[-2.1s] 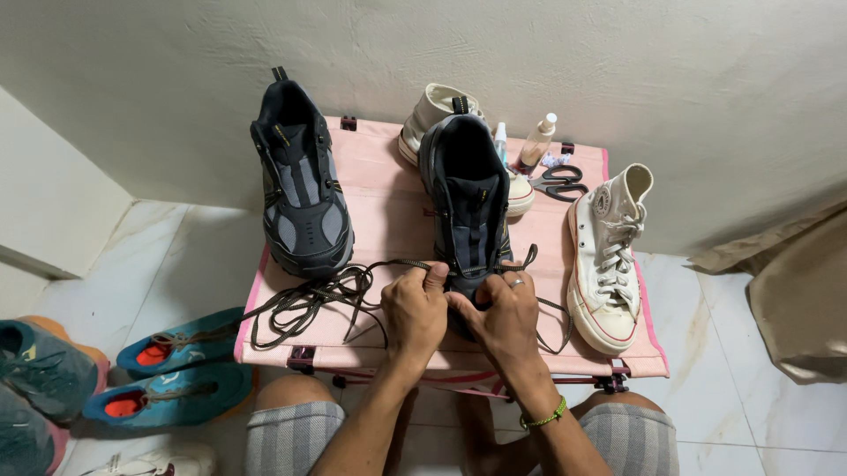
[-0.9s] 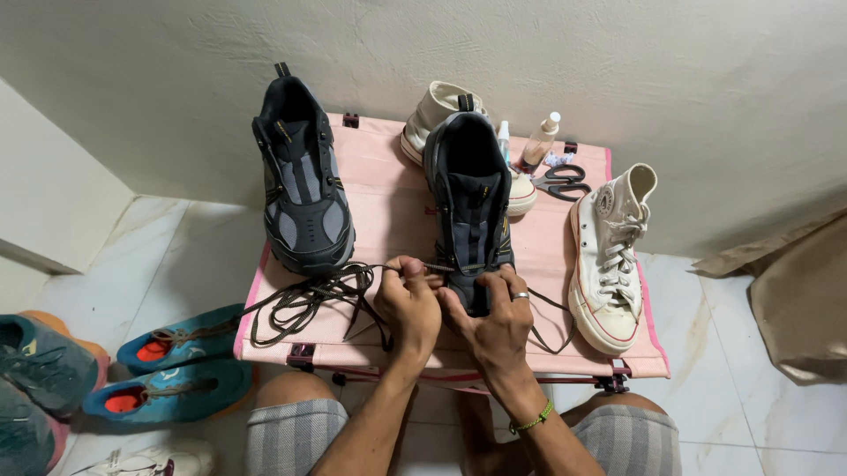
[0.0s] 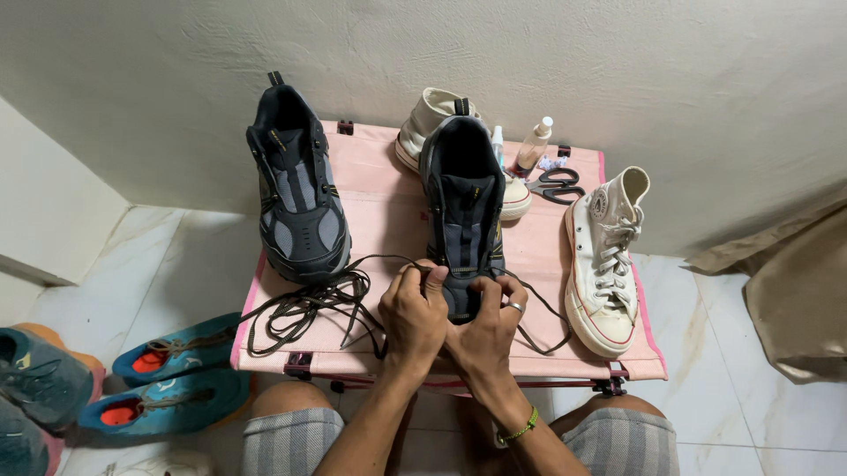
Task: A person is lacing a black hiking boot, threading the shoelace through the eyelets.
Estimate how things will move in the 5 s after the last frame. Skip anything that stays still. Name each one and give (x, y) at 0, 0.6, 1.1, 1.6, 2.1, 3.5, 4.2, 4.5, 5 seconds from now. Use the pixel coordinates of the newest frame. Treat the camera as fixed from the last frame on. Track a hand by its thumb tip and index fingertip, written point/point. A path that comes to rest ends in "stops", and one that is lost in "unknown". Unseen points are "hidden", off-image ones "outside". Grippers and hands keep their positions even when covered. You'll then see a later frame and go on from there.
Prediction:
dark shoelace: (430, 267) (429, 264) (438, 274) (441, 273) (440, 272) (495, 266) (436, 272) (432, 270) (452, 272)
left hand: (445, 263)/(435, 271) (450, 266)/(434, 266) (416, 259)/(419, 268) (410, 259)/(410, 267) (437, 262)/(430, 269) (442, 262)/(428, 271) (446, 268)/(435, 274) (445, 266)/(435, 273) (451, 298)/(427, 274)
right hand: (437, 302)/(476, 285) (461, 300)/(461, 282) (456, 307)/(461, 291) (462, 304)/(484, 276) (491, 279)/(492, 263) (560, 240)/(566, 231) (460, 303)/(466, 261) (459, 304)/(475, 259) (449, 341)/(445, 341)

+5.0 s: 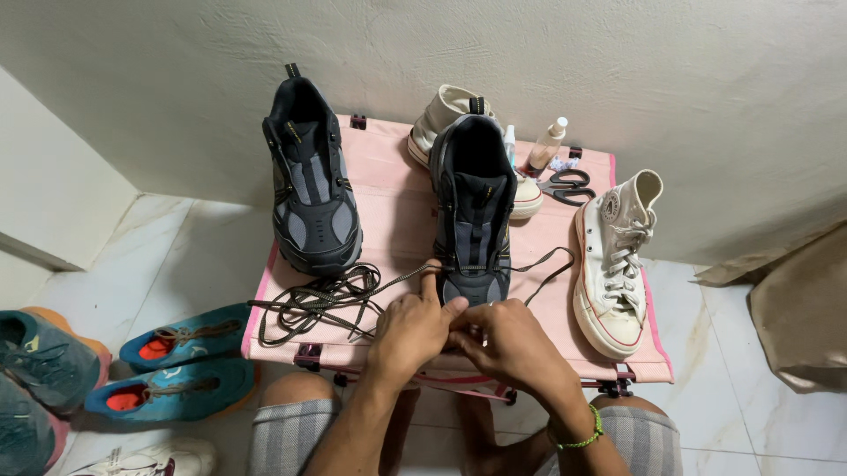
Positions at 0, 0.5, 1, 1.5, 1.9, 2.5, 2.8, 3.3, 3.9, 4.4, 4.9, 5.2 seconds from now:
dark shoelace: (463, 270) (468, 270) (482, 276) (495, 283) (503, 275) (499, 277) (514, 268) (508, 269) (458, 268) (445, 265) (438, 258) (437, 268)
left hand: (462, 295)/(437, 271) (435, 349)/(444, 313) (484, 287)/(470, 276) (500, 288)/(507, 284) (489, 283)/(490, 284) (496, 278)/(499, 281) (461, 263)/(461, 253) (446, 273)/(441, 267) (456, 265)/(438, 286) (445, 265)/(440, 274) (451, 272)/(442, 265) (449, 333)/(443, 296)
right hand: (459, 337)/(454, 337) (447, 346)/(446, 335) (478, 307)/(475, 291) (499, 292)/(493, 274) (527, 290)/(529, 241) (500, 288)/(488, 264) (554, 247)/(550, 238) (548, 253)/(546, 248) (473, 281)/(479, 264) (470, 285)/(477, 264) (447, 319)/(474, 261) (456, 322)/(477, 253)

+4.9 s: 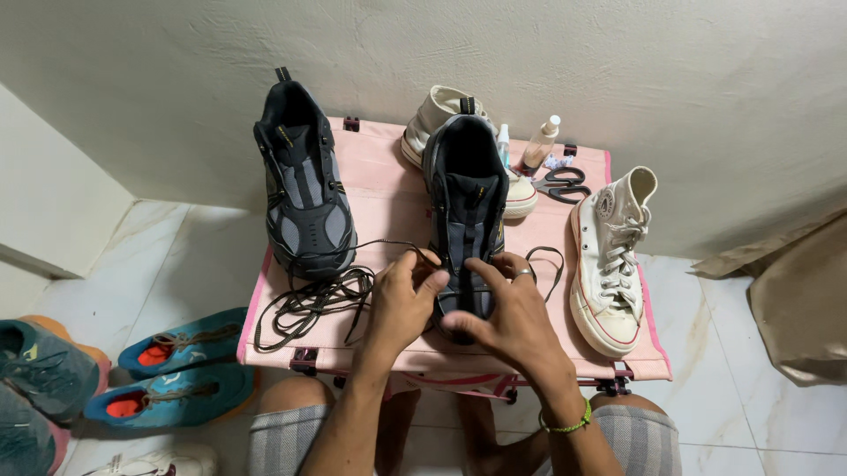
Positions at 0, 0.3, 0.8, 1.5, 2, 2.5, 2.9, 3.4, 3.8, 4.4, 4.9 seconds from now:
dark shoelace: (434, 259) (434, 269) (442, 270) (438, 271) (431, 260) (433, 270) (439, 271) (433, 270) (431, 267) (477, 284) (486, 254)
left hand: (447, 274)/(438, 266) (447, 335)/(440, 298) (450, 271)/(447, 271) (453, 264)/(448, 263) (426, 258)/(428, 255) (443, 263)/(430, 274) (468, 273)/(433, 264) (419, 251)/(413, 262) (445, 262)/(440, 258) (462, 316)/(471, 316) (400, 248)/(401, 244)
right hand: (444, 321)/(470, 262) (453, 324)/(473, 253) (482, 306)/(482, 271) (510, 287)/(499, 264) (472, 311)/(482, 268) (462, 311)/(482, 275) (495, 282)/(492, 263) (500, 287)/(487, 265) (493, 281)/(492, 268) (487, 287)/(489, 282) (582, 241)/(602, 231)

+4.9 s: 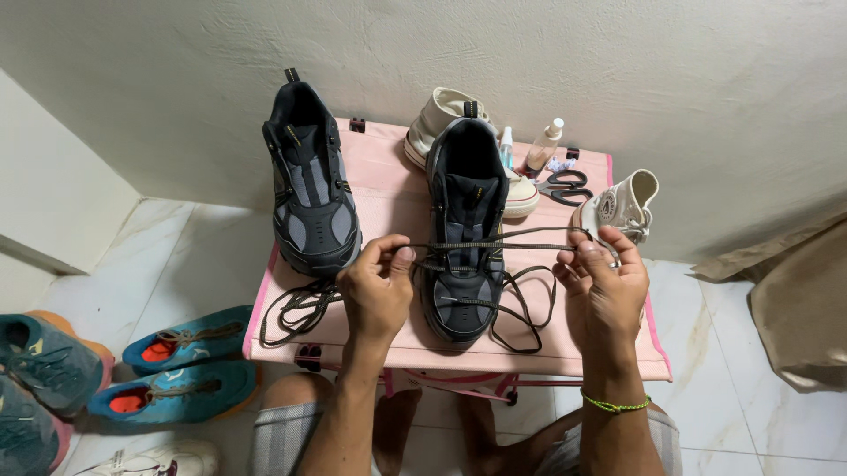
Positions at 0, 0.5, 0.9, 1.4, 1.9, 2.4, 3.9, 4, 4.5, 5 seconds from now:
dark shoelace: (487, 254) (482, 255) (484, 254) (476, 254) (482, 266) (481, 267) (491, 273) (491, 272) (486, 267) (485, 263)
left hand: (402, 247)/(404, 243) (387, 248)/(373, 246) (388, 247)/(377, 240) (350, 248)/(342, 237) (489, 288)/(494, 248) (489, 277)/(485, 252) (478, 246)/(471, 254) (475, 248)/(473, 257) (468, 248)/(465, 256) (467, 249)/(463, 255)
right hand: (583, 241)/(601, 231) (575, 248)/(581, 236) (595, 250)/(594, 242) (591, 243)/(583, 241) (497, 262)/(489, 262) (496, 257)/(494, 267) (499, 248)/(502, 239) (501, 249)/(503, 239) (490, 277)/(495, 258) (498, 260)/(499, 255)

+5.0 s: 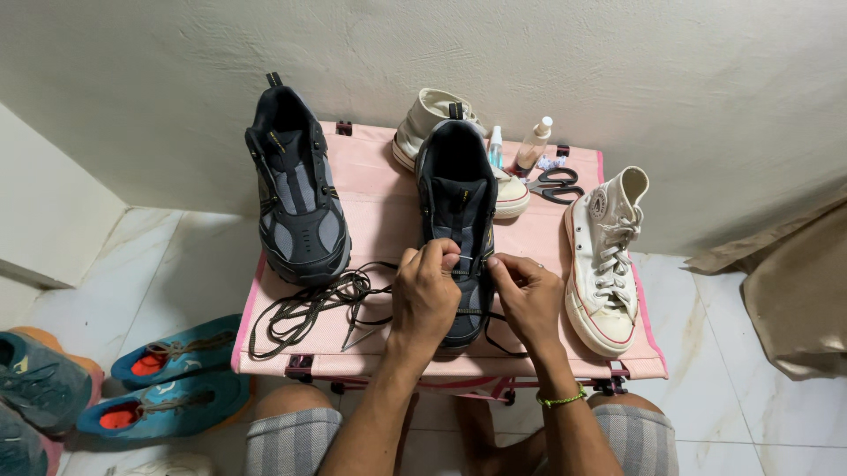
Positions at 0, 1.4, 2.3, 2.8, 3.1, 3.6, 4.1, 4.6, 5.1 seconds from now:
dark shoelace: (476, 264) (458, 279) (457, 277) (456, 277) (455, 277) (453, 277) (452, 277) (452, 278) (435, 275)
left hand: (457, 252)/(454, 258) (381, 236)/(389, 239) (412, 260)/(422, 250) (413, 261)/(423, 257) (403, 261)/(415, 256) (423, 279)/(428, 271) stops
right hand: (490, 261)/(491, 256) (522, 251)/(515, 243) (497, 260)/(503, 244) (487, 265)/(489, 258) (491, 263)/(493, 258) (487, 264)/(492, 258) (487, 262)/(491, 256) (486, 263)/(491, 257) (452, 275)/(444, 258)

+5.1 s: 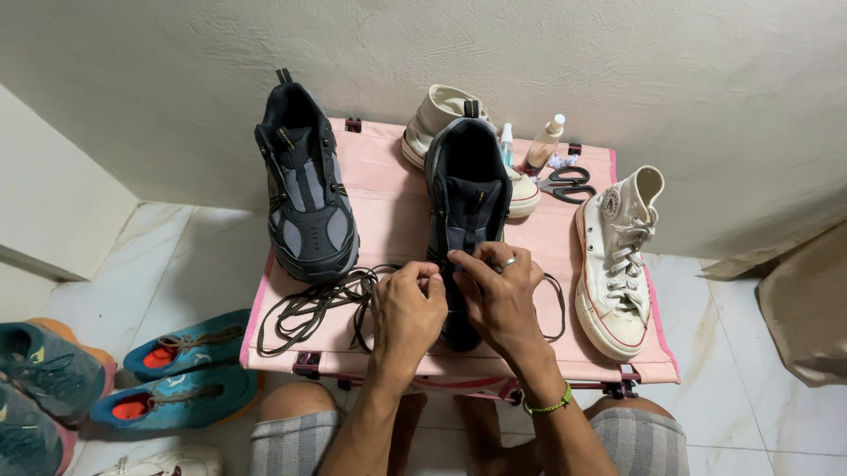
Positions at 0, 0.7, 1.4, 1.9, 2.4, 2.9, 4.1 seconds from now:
left hand: (436, 278)/(437, 272) (437, 282)/(437, 277) (437, 277)/(439, 272) (441, 273)/(438, 265) (436, 269)/(427, 254) (447, 263)/(444, 256) (439, 256)/(442, 261)
right hand: (459, 273)/(452, 257) (462, 269)/(454, 261) (458, 265)/(447, 260) (465, 264)/(462, 254) (436, 293)/(445, 280) (447, 281)/(451, 280) (443, 275)/(446, 275)

